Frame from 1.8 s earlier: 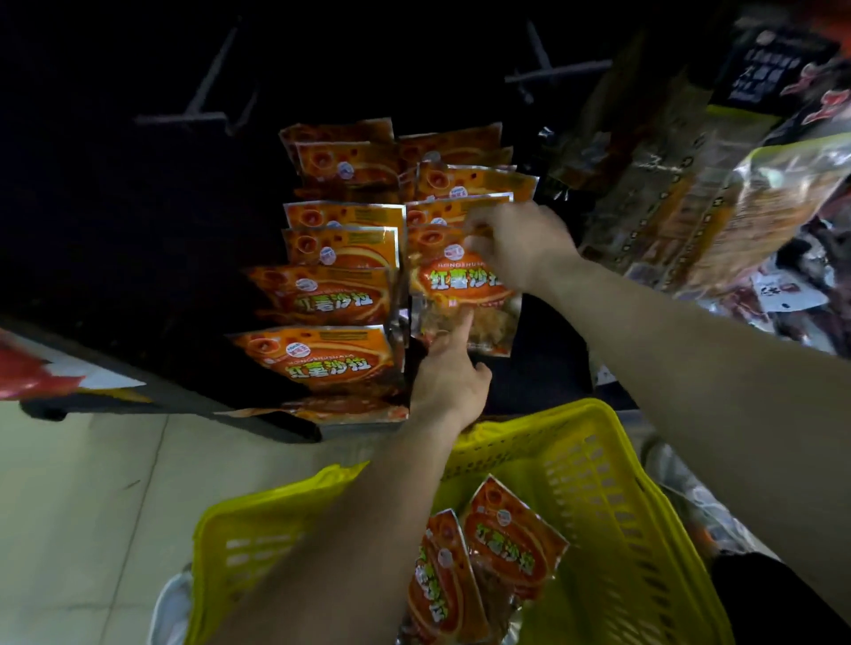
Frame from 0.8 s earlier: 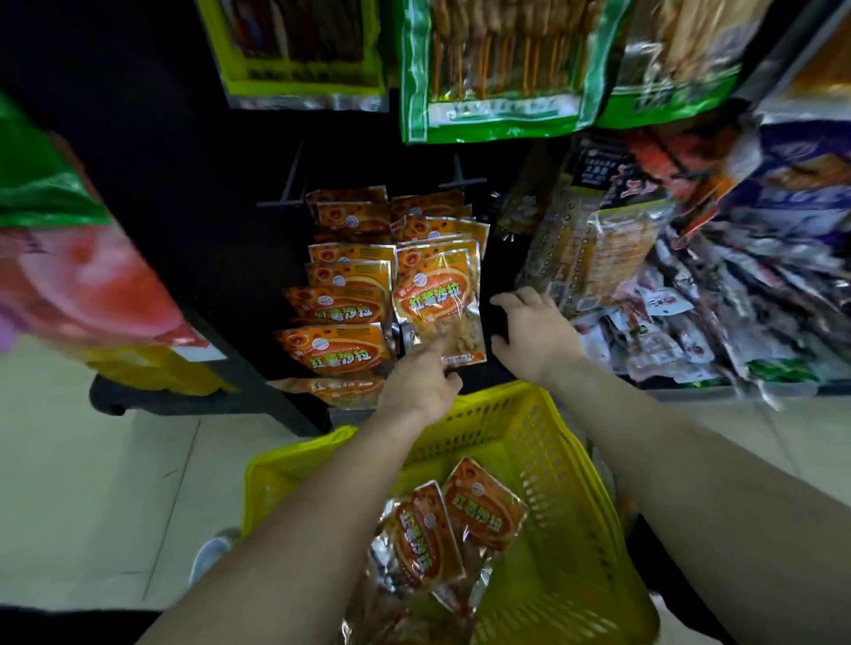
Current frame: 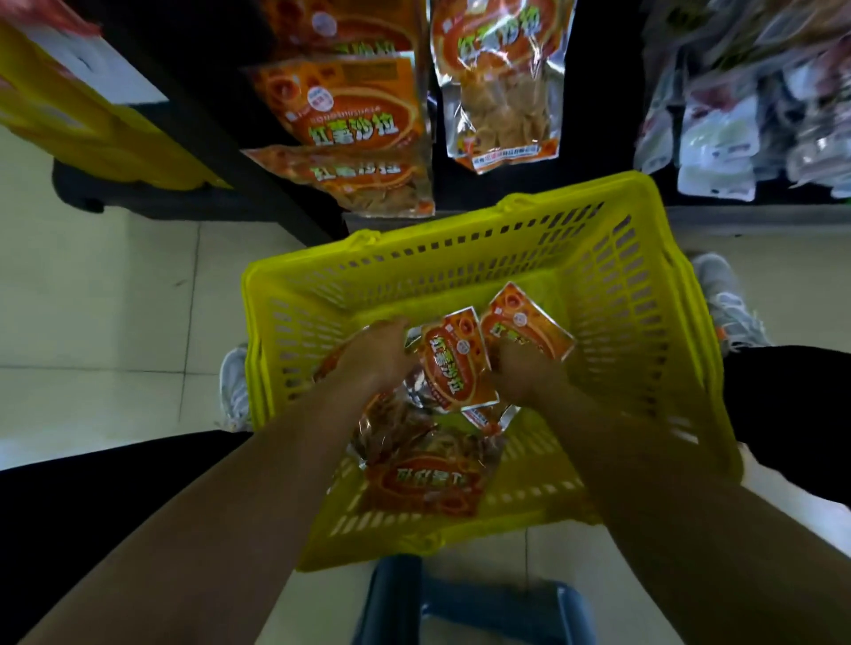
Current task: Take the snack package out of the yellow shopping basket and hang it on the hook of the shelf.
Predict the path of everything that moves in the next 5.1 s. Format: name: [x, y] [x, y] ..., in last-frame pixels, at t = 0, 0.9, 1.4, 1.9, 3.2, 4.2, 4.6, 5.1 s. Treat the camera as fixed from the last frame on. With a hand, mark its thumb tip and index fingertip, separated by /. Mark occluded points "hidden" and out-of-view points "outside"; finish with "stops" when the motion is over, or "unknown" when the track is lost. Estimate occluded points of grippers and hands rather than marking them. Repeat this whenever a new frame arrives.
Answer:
orange snack package: [445, 363] [452, 356] [427, 291] [430, 292] [417, 294] [503, 150] [491, 96] [492, 96]
orange snack package: [519, 348] [499, 397] [498, 365] [495, 360] [633, 362] [521, 148] [505, 89] [503, 98]
left hand: [422, 357]/[407, 321] [449, 372]/[459, 320] [383, 295]/[391, 287] [387, 290]/[389, 287] [411, 233]/[482, 216] outside outside outside
right hand: [471, 375]/[473, 359] [451, 332]/[467, 329] [531, 355]/[548, 333] [502, 352]/[542, 301] [662, 251]/[724, 198] outside outside outside

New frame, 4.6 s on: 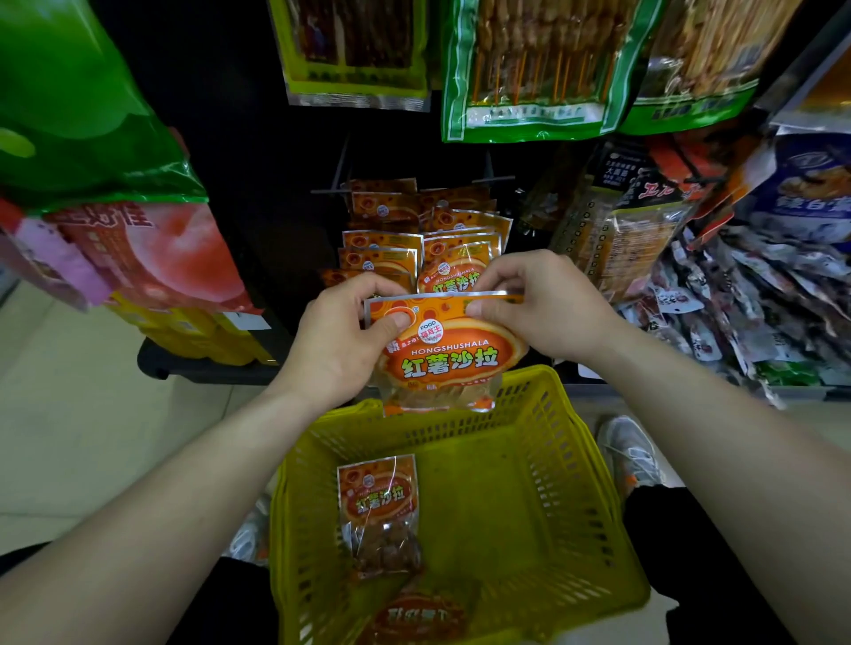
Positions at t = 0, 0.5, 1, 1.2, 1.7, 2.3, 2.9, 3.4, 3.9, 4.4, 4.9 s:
orange snack package: [440, 356] [441, 355] [460, 330] [472, 298] [464, 325] [463, 312] hidden hidden hidden hidden hidden
orange snack package: [445, 354] [446, 354] [464, 329] [475, 297] [466, 326] [464, 313] stops
orange snack package: [380, 516] [380, 516] [380, 516] [380, 516] [380, 516] [380, 516] [380, 516] [380, 510] [397, 508] [383, 501] [380, 531]
orange snack package: [418, 613] [418, 613] [418, 613] [418, 613] [418, 613] [418, 613] [418, 613] [418, 613] [418, 613] [402, 617] [435, 629]
left hand: [411, 309]/[409, 295] [417, 318]/[415, 306] [384, 315]/[380, 298] [387, 357]/[395, 345] [487, 363]/[481, 346] [486, 349]/[470, 326] [394, 480]/[386, 452] [377, 507]/[370, 477] [372, 480]/[371, 470] [376, 481]/[376, 474] [368, 512]/[368, 501]
right hand: [466, 306]/[473, 300] [464, 319]/[467, 311] [476, 281]/[468, 263] [488, 268]/[485, 250] [471, 296]/[467, 282] [489, 291]/[491, 240] [473, 458]/[473, 420] [409, 514]/[430, 475] [414, 482]/[410, 474] [415, 631]/[433, 625] [458, 637]/[446, 626]

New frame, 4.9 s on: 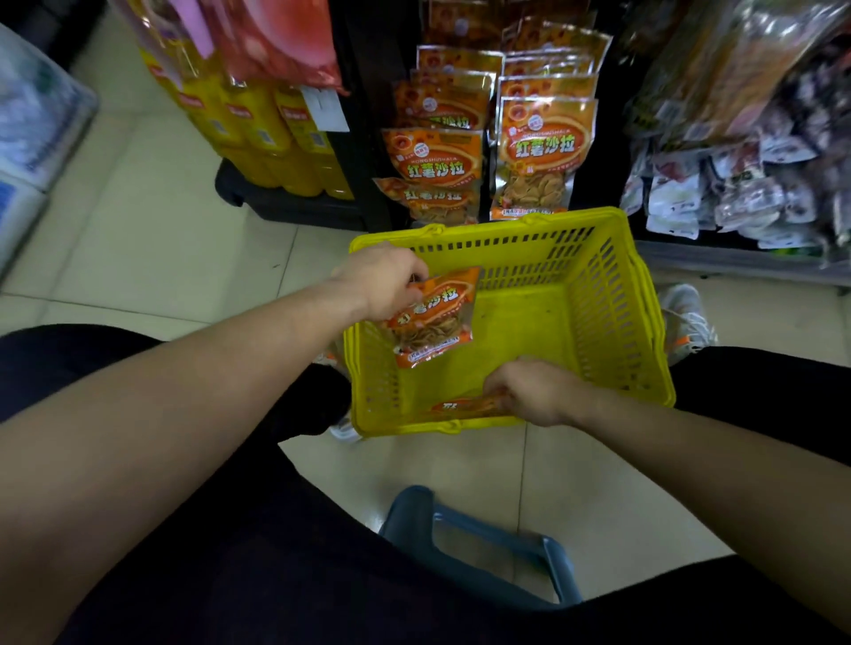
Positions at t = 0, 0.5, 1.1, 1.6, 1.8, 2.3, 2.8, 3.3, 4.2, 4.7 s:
orange snack package: [433, 317] [448, 218] [546, 153] [528, 128] [527, 124] [532, 150] [512, 223] [568, 98] [539, 137] [548, 143]
orange snack package: [471, 406] [517, 287] [549, 204] [537, 175] [530, 170] [529, 185] [508, 251] [569, 119] [534, 159] [544, 163]
left hand: [424, 298]/[425, 291] [432, 205]/[428, 215] [499, 109]/[510, 119] [493, 111]/[491, 91] [487, 111]/[493, 89] [497, 115]/[503, 101] [512, 187]/[518, 180] [462, 156]/[468, 136] [518, 180]/[534, 175] [534, 177]/[545, 178]
right hand: [493, 406]/[483, 400] [570, 242]/[570, 245] [575, 112]/[610, 106] [569, 82]/[598, 96] [567, 84]/[598, 108] [576, 102]/[593, 125] [519, 205]/[520, 193] [607, 55]/[596, 50] [550, 106]/[545, 94] [565, 117]/[563, 102]

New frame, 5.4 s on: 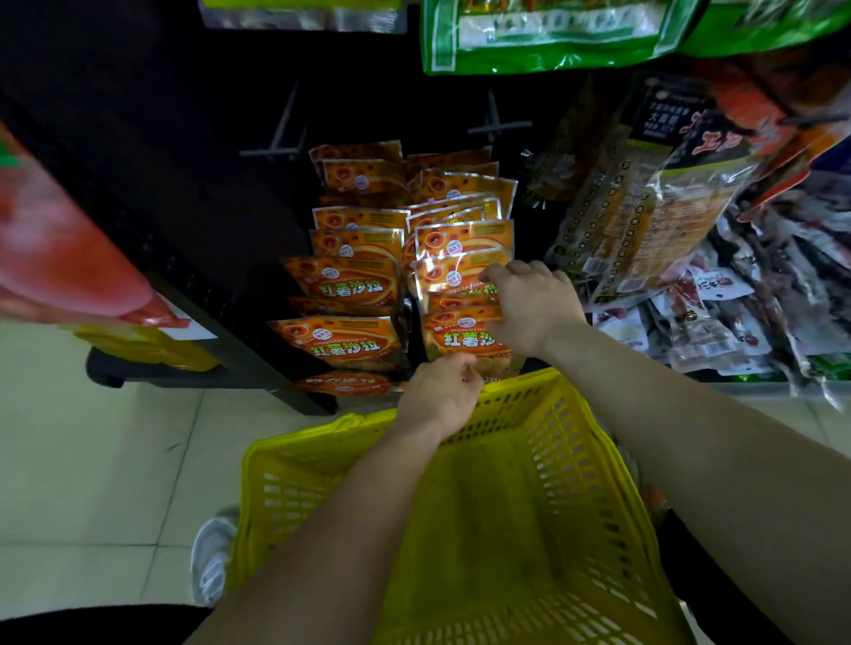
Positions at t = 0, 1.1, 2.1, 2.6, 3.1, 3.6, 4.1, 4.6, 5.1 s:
orange snack package: [469, 332] [492, 341] [489, 292] [482, 286] [471, 281] [467, 274] [474, 276] [498, 289] [478, 286]
orange snack package: [471, 342] [466, 379] [464, 326] [457, 327] [442, 326] [432, 327] [437, 337] [449, 330] [447, 335]
orange snack package: [346, 384] [338, 370] [356, 323] [356, 323] [351, 322] [341, 330] [327, 337] [372, 311] [372, 311]
left hand: [477, 369]/[477, 358] [356, 420]/[348, 355] [377, 376]/[363, 289] [378, 381]/[365, 288] [370, 377]/[359, 282] [368, 357]/[355, 285] [390, 368]/[364, 286] [449, 322]/[453, 229] [453, 309]/[449, 263]
right hand: [484, 325]/[483, 275] [475, 426]/[469, 367] [469, 368]/[467, 279] [464, 368]/[452, 276] [443, 363]/[435, 270] [442, 346]/[437, 269] [459, 358]/[472, 272] [466, 335]/[525, 266] [468, 327]/[510, 258]

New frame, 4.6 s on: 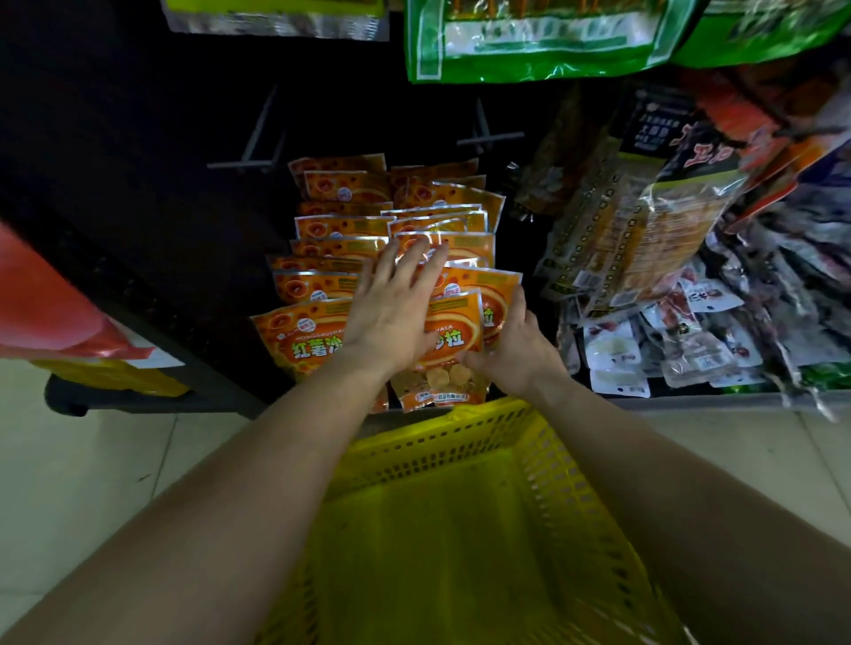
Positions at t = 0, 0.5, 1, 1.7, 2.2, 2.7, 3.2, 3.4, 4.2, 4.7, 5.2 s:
orange snack package: [489, 306] [468, 303] hidden hidden hidden hidden hidden hidden hidden hidden hidden
bunch of orange snack packages: [445, 239] [445, 239] [445, 248] [453, 244] [447, 238] [446, 250] [451, 256] [453, 243] stops
left hand: [438, 340]/[441, 244] [442, 326]/[437, 278] [453, 310]/[427, 243] [436, 252]/[436, 235] [439, 255]/[445, 256] [437, 240]/[429, 199] [439, 223]/[439, 217] [442, 209]/[442, 202] [446, 357]/[453, 355] [447, 370]/[465, 372] [453, 375]/[467, 370]
right hand: [456, 353]/[516, 281] [458, 345]/[500, 273] [455, 332]/[476, 269] [463, 325]/[461, 267] [463, 321]/[453, 251] [458, 316]/[449, 271] [458, 308]/[446, 284] [468, 298]/[446, 282] [462, 306]/[455, 273] [461, 295]/[457, 282] [465, 271]/[463, 262]

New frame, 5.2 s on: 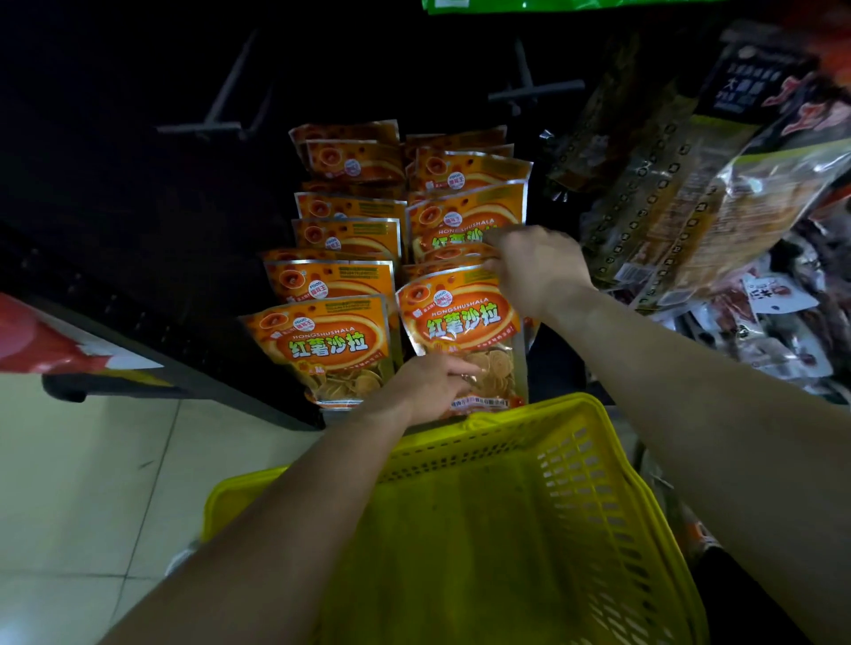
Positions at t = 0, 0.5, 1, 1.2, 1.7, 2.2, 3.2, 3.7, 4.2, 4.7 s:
left hand: [469, 376]/[484, 370] [490, 377]/[499, 364] [482, 382]/[491, 367] [482, 394]/[484, 371] [388, 389]/[394, 365] [357, 387]/[343, 330] [333, 355]/[318, 288] [343, 217]/[339, 197] [352, 229]/[354, 227] [342, 215]/[348, 210]
right hand: [487, 260]/[484, 248] [488, 264]/[487, 259] [473, 300]/[474, 266] [475, 300]/[476, 263] [479, 287]/[486, 213] [337, 348]/[327, 232] [444, 346]/[459, 251] [357, 327]/[362, 227] [364, 320]/[367, 255] [364, 318]/[370, 252]

